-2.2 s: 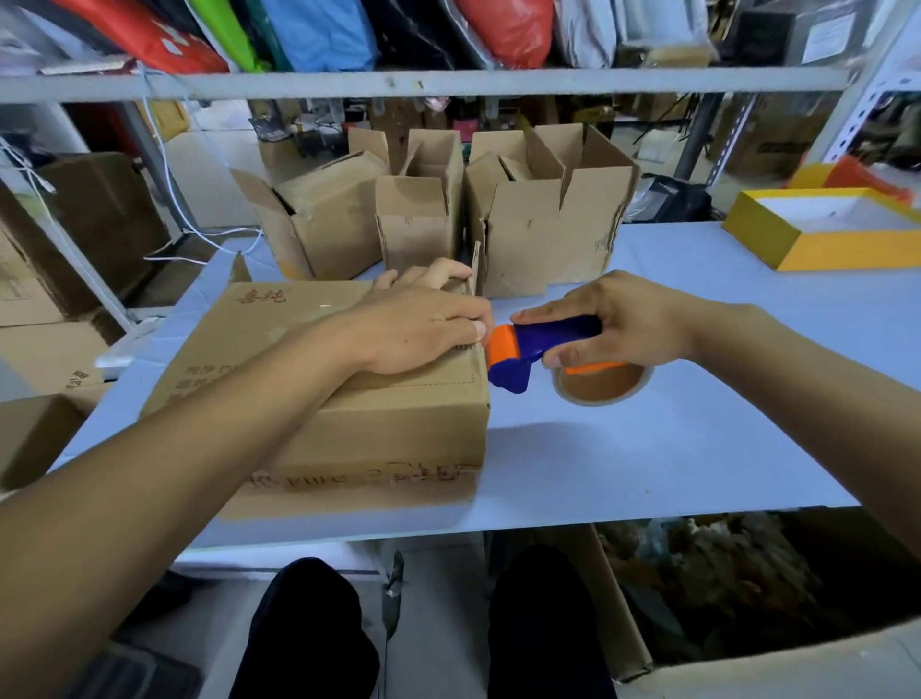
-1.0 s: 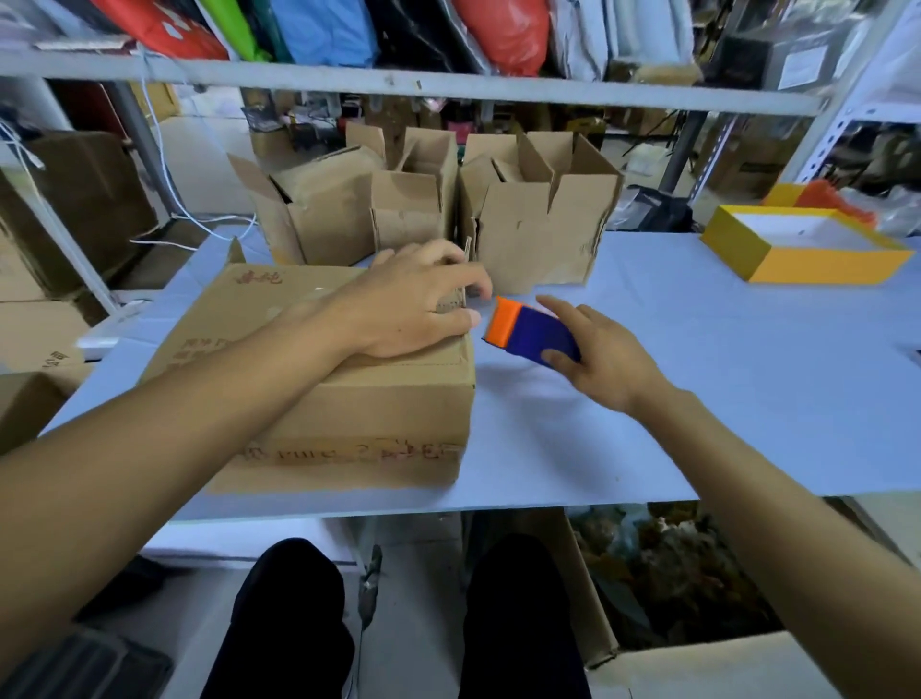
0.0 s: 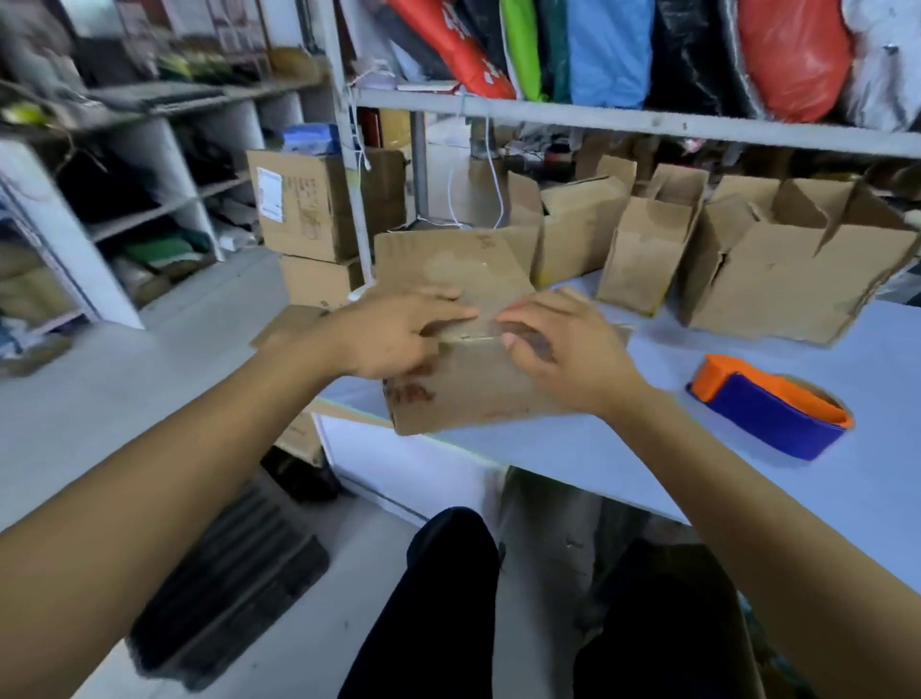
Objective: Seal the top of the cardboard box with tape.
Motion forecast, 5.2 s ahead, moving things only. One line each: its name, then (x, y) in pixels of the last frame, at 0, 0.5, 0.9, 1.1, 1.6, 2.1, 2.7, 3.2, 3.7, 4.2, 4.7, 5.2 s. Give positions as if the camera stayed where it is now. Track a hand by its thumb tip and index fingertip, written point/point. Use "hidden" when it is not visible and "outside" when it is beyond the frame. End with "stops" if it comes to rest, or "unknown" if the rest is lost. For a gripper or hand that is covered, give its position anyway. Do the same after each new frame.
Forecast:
cardboard box with red print: (475, 334) (460, 325) (456, 323) (453, 325) (460, 327) (456, 326) (481, 326) (538, 336) (564, 299) (606, 257) (625, 225) (608, 284)
left hand: (438, 349)/(477, 306) (458, 351)/(462, 306) (459, 334)/(455, 305) (454, 357)/(457, 297) (466, 343)/(462, 306) (460, 331)/(467, 315) (487, 366)/(500, 304) (516, 287)/(486, 268) (520, 276)/(472, 219) (575, 240)/(548, 170) (578, 254)/(550, 179) (704, 252)/(713, 179)
right hand: (510, 333)/(503, 321) (463, 337)/(483, 303) (465, 328)/(479, 304) (466, 351)/(477, 304) (473, 343)/(494, 308) (484, 330)/(491, 303) (561, 332)/(556, 303) (638, 315)/(634, 296) (651, 319)/(679, 249) (622, 256)/(671, 262) (685, 213)/(716, 153) (722, 231)/(750, 187)

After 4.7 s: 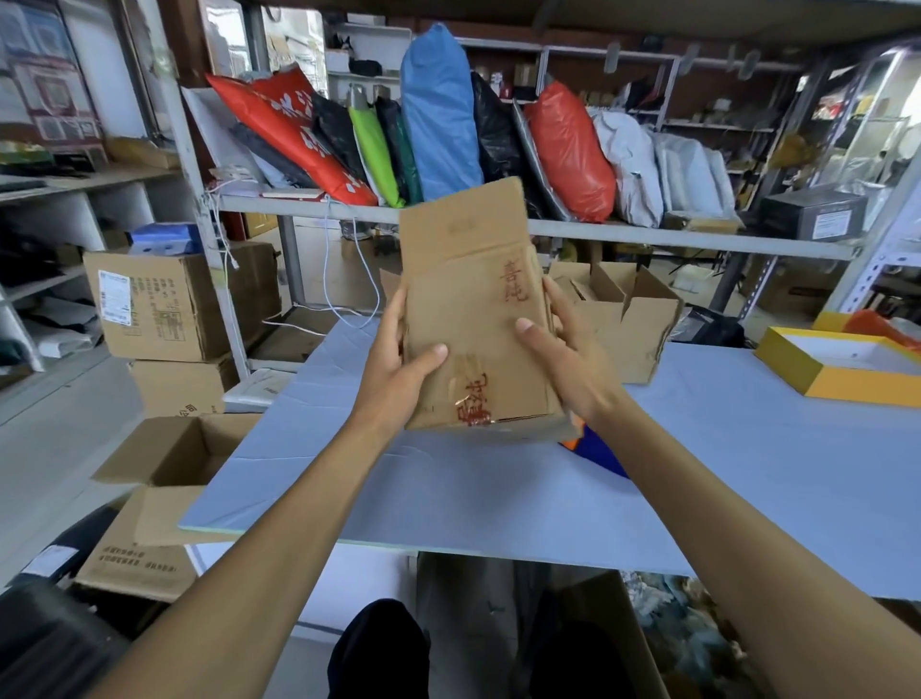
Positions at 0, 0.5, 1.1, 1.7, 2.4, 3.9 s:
cardboard box with red print: (478, 329) (472, 380) (460, 404) (449, 439) (433, 446) (456, 441)
blue and orange tape dispenser: (597, 450) (597, 450) (597, 450) (597, 450) (602, 424) (603, 373)
left hand: (447, 352)/(414, 291) (535, 350)/(532, 292) (571, 361)/(551, 318) (540, 365)/(519, 371) (538, 369)/(521, 376) (511, 351)/(511, 357)
right hand: (519, 317)/(532, 271) (545, 331)/(559, 291) (560, 378)/(549, 361) (549, 388)/(539, 370) (617, 442)/(589, 392) (599, 390)/(584, 334)

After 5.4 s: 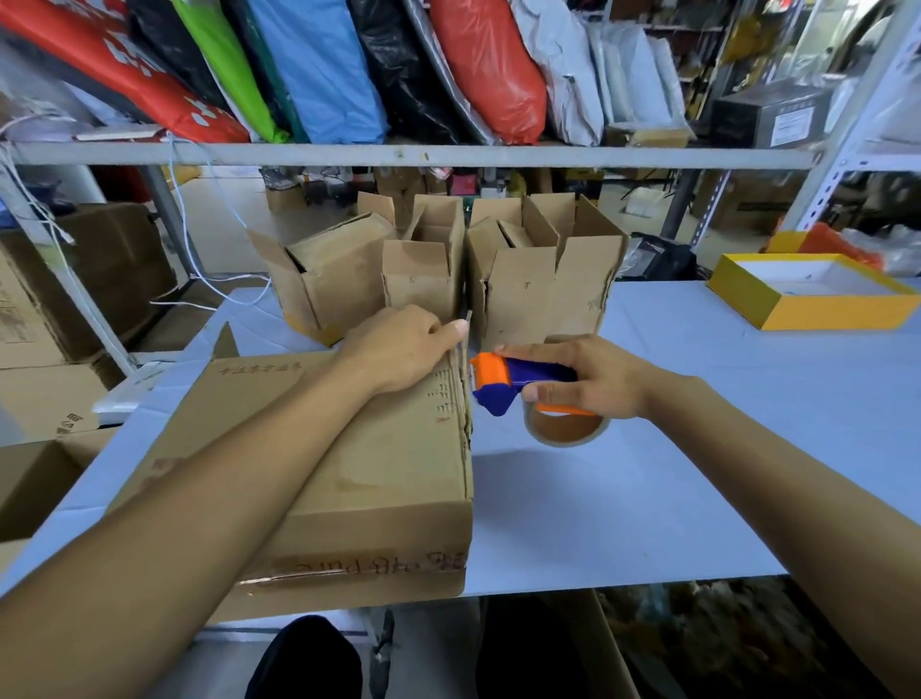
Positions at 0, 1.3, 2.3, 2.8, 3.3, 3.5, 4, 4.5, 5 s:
blue and orange tape dispenser: (537, 391) (562, 408) (521, 412) (520, 407) (515, 404) (529, 417) (517, 432) (551, 378) (524, 413)
left hand: (464, 321)/(434, 358) (454, 357)/(457, 360) (468, 363)/(470, 380) (465, 362)/(465, 382) (462, 359)/(462, 381) (460, 359)/(462, 380) (464, 363)/(464, 383) (472, 359)/(479, 376) (491, 345)/(464, 336)
right hand: (525, 383)/(498, 342) (550, 400)/(526, 366) (478, 410)/(457, 377) (477, 409)/(458, 376) (482, 411)/(459, 376) (481, 411)/(467, 390) (479, 438)/(458, 410) (562, 387)/(541, 336) (546, 416)/(537, 389)

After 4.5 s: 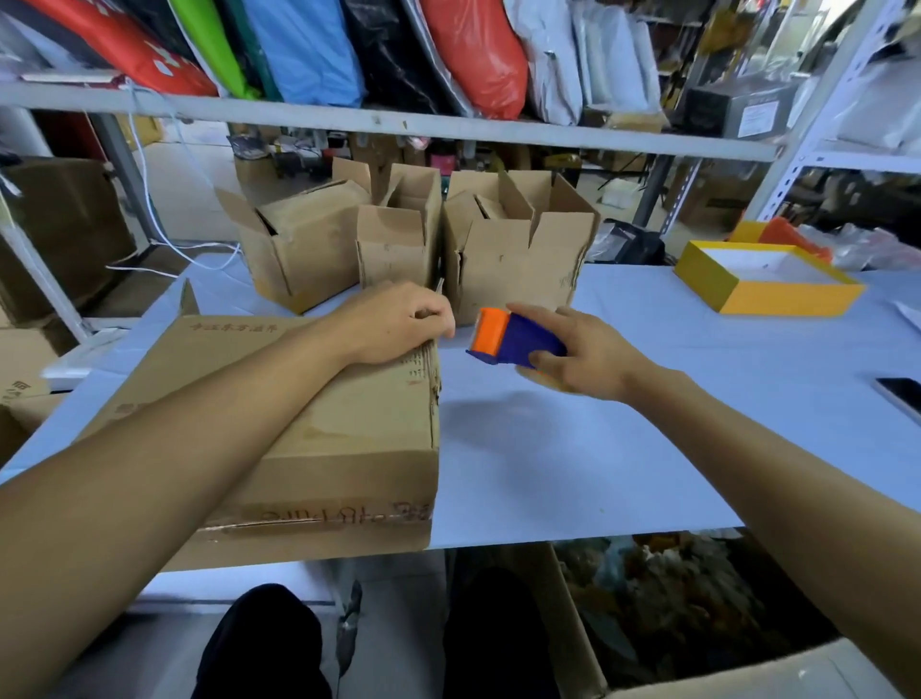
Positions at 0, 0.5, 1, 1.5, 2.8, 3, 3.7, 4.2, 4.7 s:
cardboard box with red print: (281, 429) (290, 427) (233, 442) (160, 423) (135, 424) (135, 427) (138, 425) (139, 422) (148, 416)
blue and orange tape dispenser: (521, 342) (494, 378) (490, 399) stops
left hand: (445, 321)/(451, 339) (463, 307)/(437, 299) (402, 432)/(376, 358) (155, 450)/(192, 358) (198, 414)/(203, 392) (202, 428)/(207, 394) (206, 439)/(206, 392) (230, 437)/(195, 387) (238, 431)/(189, 377)
right hand: (531, 354)/(513, 304) (515, 383)/(508, 358) (386, 313)/(366, 331) (272, 375)/(233, 348) (220, 427)/(216, 393) (218, 419)/(221, 389) (233, 434)/(232, 379) (228, 439)/(229, 380) (229, 426)/(248, 360)

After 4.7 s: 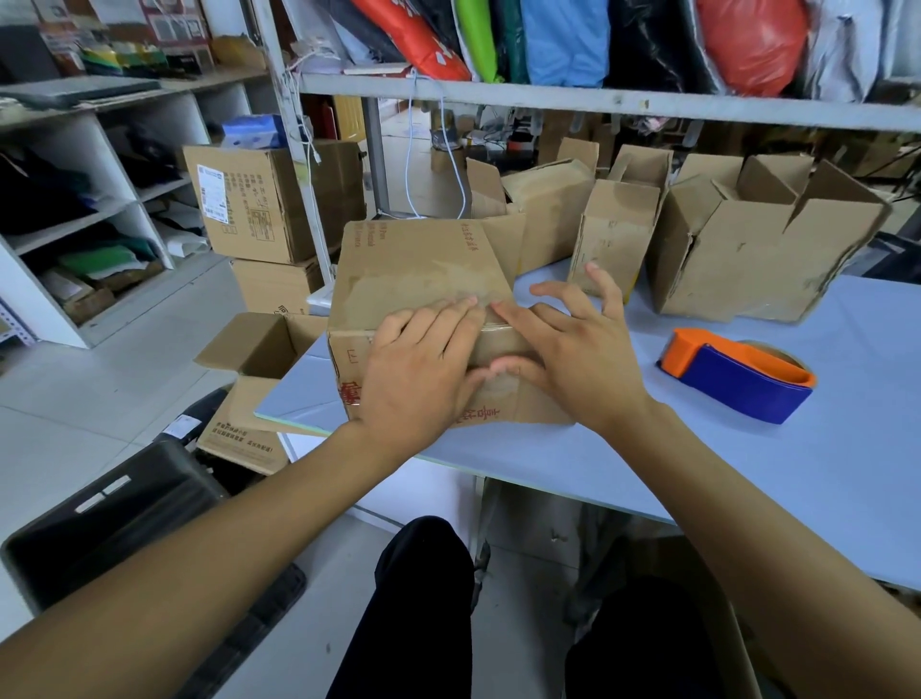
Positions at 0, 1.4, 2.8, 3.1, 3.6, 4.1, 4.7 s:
cardboard box with red print: (439, 324) (485, 338) (533, 344) stops
blue and orange tape dispenser: (738, 375) (738, 375) (773, 303) (765, 293) (760, 302) (748, 287) (759, 293)
left hand: (496, 354)/(467, 301) (561, 409)/(567, 333) (708, 255)/(709, 273) (693, 246)/(701, 258) (678, 260)/(696, 268) (654, 270)/(670, 266) (623, 261)/(623, 257)
right hand: (490, 347)/(508, 297) (626, 340)/(632, 274) (755, 326)/(791, 235) (745, 318)/(783, 227) (740, 326)/(775, 237) (727, 311)/(752, 221) (743, 304)/(732, 234)

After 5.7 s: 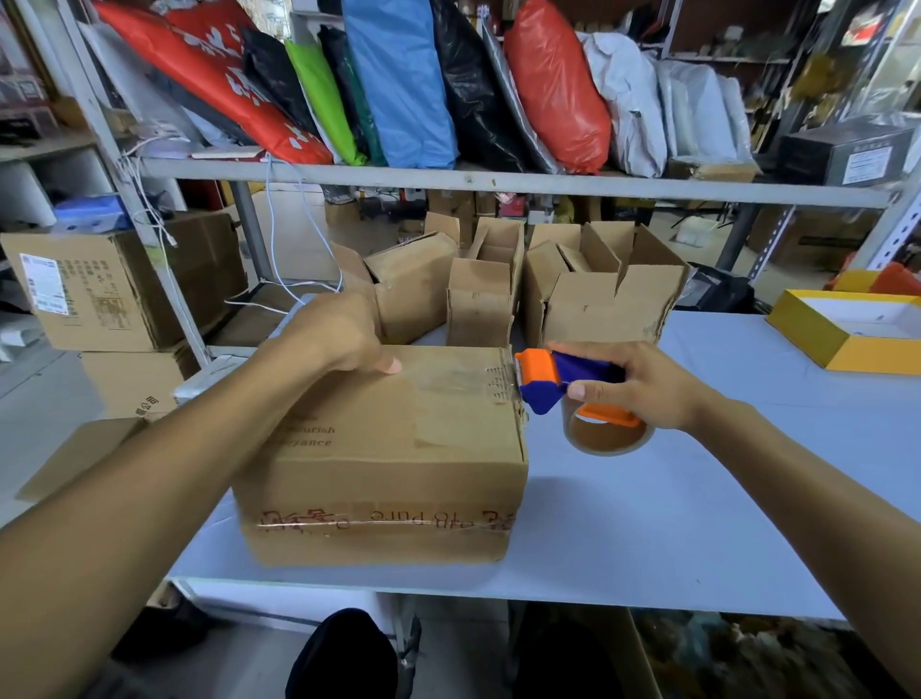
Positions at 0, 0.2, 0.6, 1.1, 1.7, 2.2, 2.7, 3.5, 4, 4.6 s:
cardboard box with red print: (386, 447) (387, 447) (388, 446) (382, 448) (381, 444) (383, 444) (382, 442) (399, 460) (333, 469) (314, 460)
blue and orange tape dispenser: (583, 392) (576, 391) (576, 391) (574, 396) (596, 426) (588, 410) (603, 447) (588, 449) stops
left hand: (396, 366)/(364, 348) (443, 355)/(447, 352) (481, 440)/(488, 368) (501, 351)/(489, 370) (523, 369)/(533, 323) (521, 367)/(540, 341) (529, 370)/(554, 344) (554, 428)/(507, 348) (334, 507)/(352, 420) (320, 519)/(312, 431)
right hand: (566, 382)/(546, 347) (560, 382)/(540, 347) (565, 383)/(543, 347) (561, 389)/(541, 350) (575, 426)/(557, 384) (551, 415)/(530, 375) (564, 445)/(557, 413) (599, 394)/(577, 371) (395, 441)/(396, 433) (339, 488)/(382, 428)

